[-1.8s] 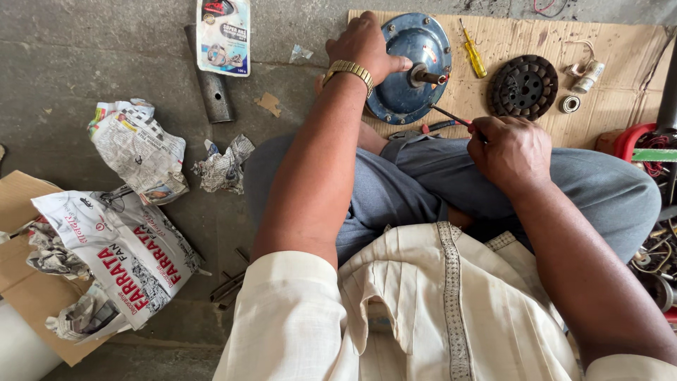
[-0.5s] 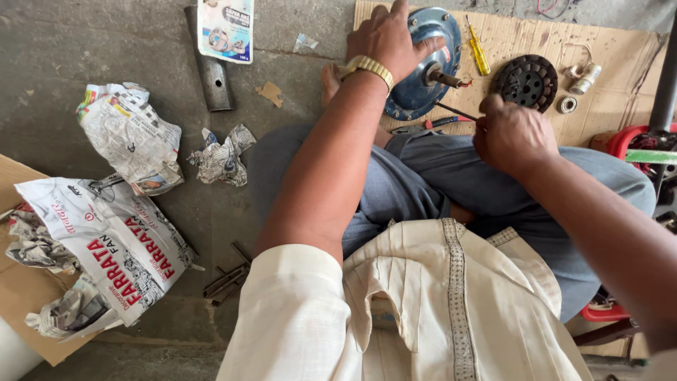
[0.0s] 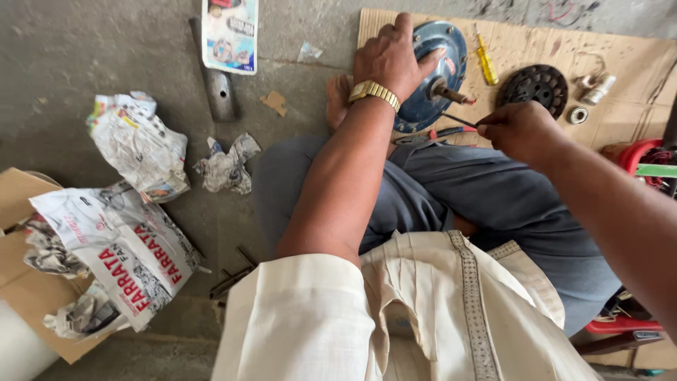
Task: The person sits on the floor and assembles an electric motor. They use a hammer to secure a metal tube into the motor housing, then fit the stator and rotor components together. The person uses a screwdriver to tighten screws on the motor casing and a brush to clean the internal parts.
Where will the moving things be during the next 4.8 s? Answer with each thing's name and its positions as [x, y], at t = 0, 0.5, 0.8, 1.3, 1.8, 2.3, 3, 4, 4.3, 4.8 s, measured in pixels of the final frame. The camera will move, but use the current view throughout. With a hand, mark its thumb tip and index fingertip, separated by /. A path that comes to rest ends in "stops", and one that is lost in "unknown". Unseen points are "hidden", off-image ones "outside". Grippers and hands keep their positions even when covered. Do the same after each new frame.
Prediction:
red-handled screwdriver: [479, 128] [483, 120] [484, 122] [525, 113] [561, 83] [550, 78] [501, 122] [483, 120] stops
left hand: [438, 52]/[403, 24] [435, 45]/[397, 24] [434, 43]/[398, 26] [413, 74]/[434, 43] [430, 74]/[412, 62] [400, 79]/[380, 67] [425, 48]/[387, 25] [437, 52]/[399, 13] [436, 52]/[408, 23] [439, 54]/[411, 21]
right hand: [482, 130]/[486, 128] [486, 130]/[503, 129] [471, 128]/[494, 137] [520, 116]/[534, 121] [547, 90]/[552, 101] [555, 89]/[552, 90] [505, 131]/[509, 129] [479, 123]/[504, 116] [476, 120]/[503, 119] [483, 131]/[499, 126]

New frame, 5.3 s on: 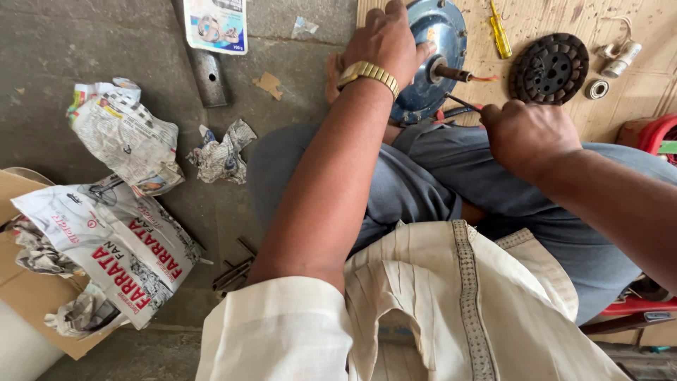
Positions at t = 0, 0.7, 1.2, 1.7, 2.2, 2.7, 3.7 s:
blue fan motor housing with shaft: [427, 62] [416, 64] [414, 64] [415, 62] [415, 59] [414, 60] [419, 48]
red-handled screwdriver: [484, 112] [482, 107] [477, 105] [478, 103] [476, 102] [471, 98] [508, 106]
left hand: [428, 47]/[396, 5] [441, 81]/[457, 58] [445, 70]/[448, 60] [447, 75]/[452, 57] [449, 68]/[454, 52] [443, 74]/[436, 35] [412, 29]/[380, 20]
right hand: [494, 121]/[494, 114] [496, 117]/[493, 116] [489, 117]/[486, 113] [500, 119]/[504, 114] [491, 111]/[502, 120] [489, 112]/[499, 106] [516, 115]/[519, 113]

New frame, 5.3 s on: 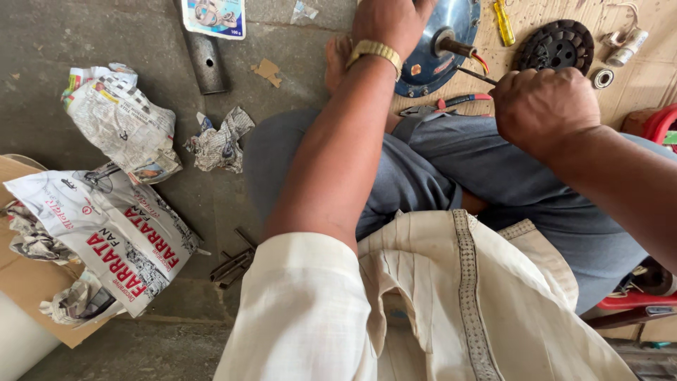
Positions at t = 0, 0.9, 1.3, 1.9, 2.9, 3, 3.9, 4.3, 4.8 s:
blue fan motor housing with shaft: [436, 40] [437, 45] [431, 38] [422, 28] [421, 33] [422, 33] [423, 9] stops
red-handled screwdriver: [497, 85] [500, 85] [495, 81] [539, 70] [577, 41] [579, 41] [564, 42] [592, 57] [643, 25]
left hand: outside/[409, 6] outside unknown
right hand: [510, 97]/[527, 91] [510, 93]/[523, 95] [507, 85]/[522, 96] [543, 78]/[535, 95] [566, 47]/[557, 66] [567, 46]/[558, 64] [552, 52]/[553, 56] [580, 82]/[584, 67] [634, 53]/[619, 42]

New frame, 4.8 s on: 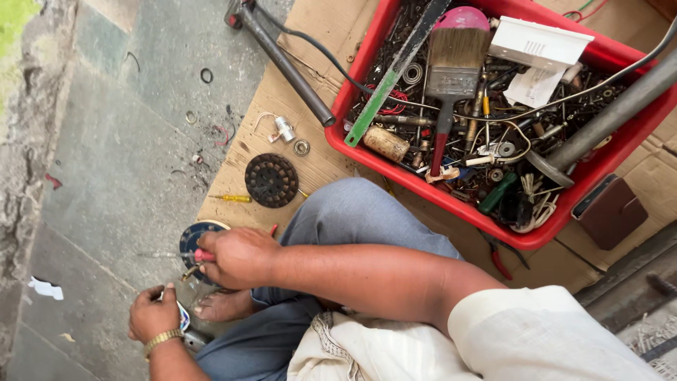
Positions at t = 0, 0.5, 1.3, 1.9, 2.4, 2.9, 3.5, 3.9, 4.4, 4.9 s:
blue fan motor housing with shaft: [201, 250] [201, 250] [210, 282] [208, 291] [203, 295] [207, 286] [206, 283] [211, 280] [218, 282] [217, 281]
red-handled screwdriver: [196, 255] [211, 256] [225, 322] [230, 314] [223, 323] [230, 320] [232, 320] [231, 318] [221, 336] [222, 340]
left hand: [170, 287]/[159, 290] [173, 302]/[161, 304] [180, 295]/[161, 303] [185, 301]/[156, 309] [180, 302]/[153, 312] [180, 300]/[155, 307] [180, 296]/[152, 303] [184, 297]/[163, 304] [208, 310]/[199, 294] [207, 314]/[182, 305]
right hand: [203, 269]/[208, 257] [219, 262]/[221, 250] [233, 325]/[229, 316] [232, 317]/[235, 307] [232, 325]/[227, 318] [239, 322]/[232, 319] [239, 323]/[241, 312] [238, 323]/[240, 309] [233, 337]/[239, 329] [228, 339]/[239, 333]

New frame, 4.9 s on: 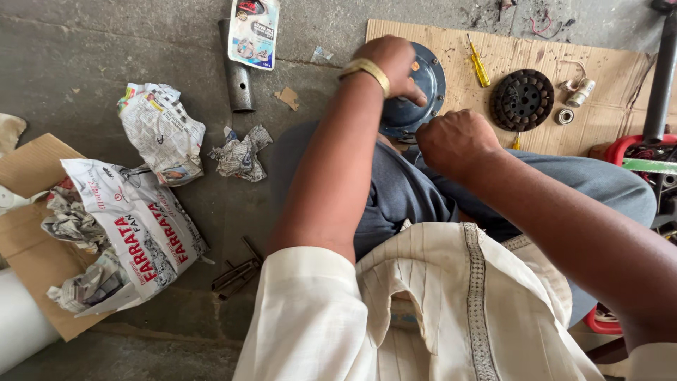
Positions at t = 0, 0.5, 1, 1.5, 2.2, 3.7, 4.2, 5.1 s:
blue fan motor housing with shaft: [408, 90] [414, 78] [417, 76] [409, 81] [405, 82] [406, 87] [411, 81] [492, 69]
red-handled screwdriver: [418, 134] [417, 129] [424, 122] [420, 125] [426, 122] [433, 123] [448, 116] [551, 50]
left hand: [410, 101]/[398, 67] [389, 69]/[389, 43] [411, 71]/[437, 51] [414, 82]/[422, 69] [411, 88]/[416, 75] [380, 76]/[377, 46] [384, 78]/[383, 55] [341, 43]/[323, 50]
right hand: [432, 141]/[440, 148] [435, 144]/[434, 134] [439, 127]/[441, 120] [438, 127]/[437, 129] [449, 136]/[457, 136] [430, 123]/[442, 114] [449, 118]/[448, 100] [508, 72]/[503, 61]

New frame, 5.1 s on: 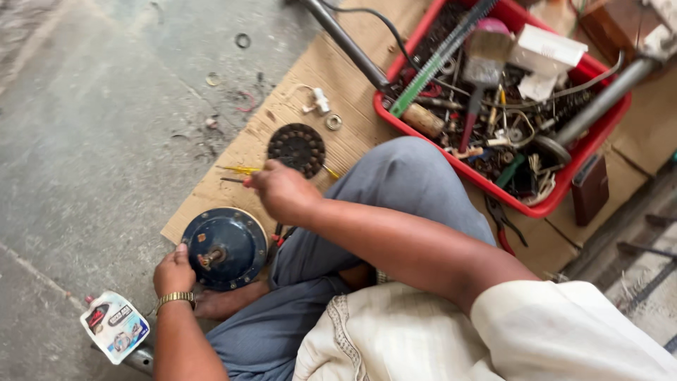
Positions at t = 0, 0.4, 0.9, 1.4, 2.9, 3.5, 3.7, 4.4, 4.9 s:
blue fan motor housing with shaft: [224, 249] [229, 208] stops
red-handled screwdriver: [248, 181] [265, 192] [295, 170] stops
paintbrush with red and black handle: [481, 78] [481, 78] [499, 89] [521, 65] [532, 94] [509, 101] [501, 86] [514, 134] [508, 112]
left hand: [183, 246]/[184, 255] [149, 254]/[169, 264] [140, 244]/[117, 250] [125, 241]/[95, 245] [133, 247]/[107, 241] [136, 252]/[112, 242] [136, 251]/[113, 242] [137, 256]/[114, 245] [135, 262]/[116, 249]
right hand: [259, 192]/[250, 187] [273, 204]/[261, 171] [461, 151]/[499, 108] [532, 137]/[527, 104] [525, 102]/[521, 106] [469, 123]/[474, 113] [482, 87]/[483, 84] [481, 162]/[482, 156] [476, 132]/[477, 119]

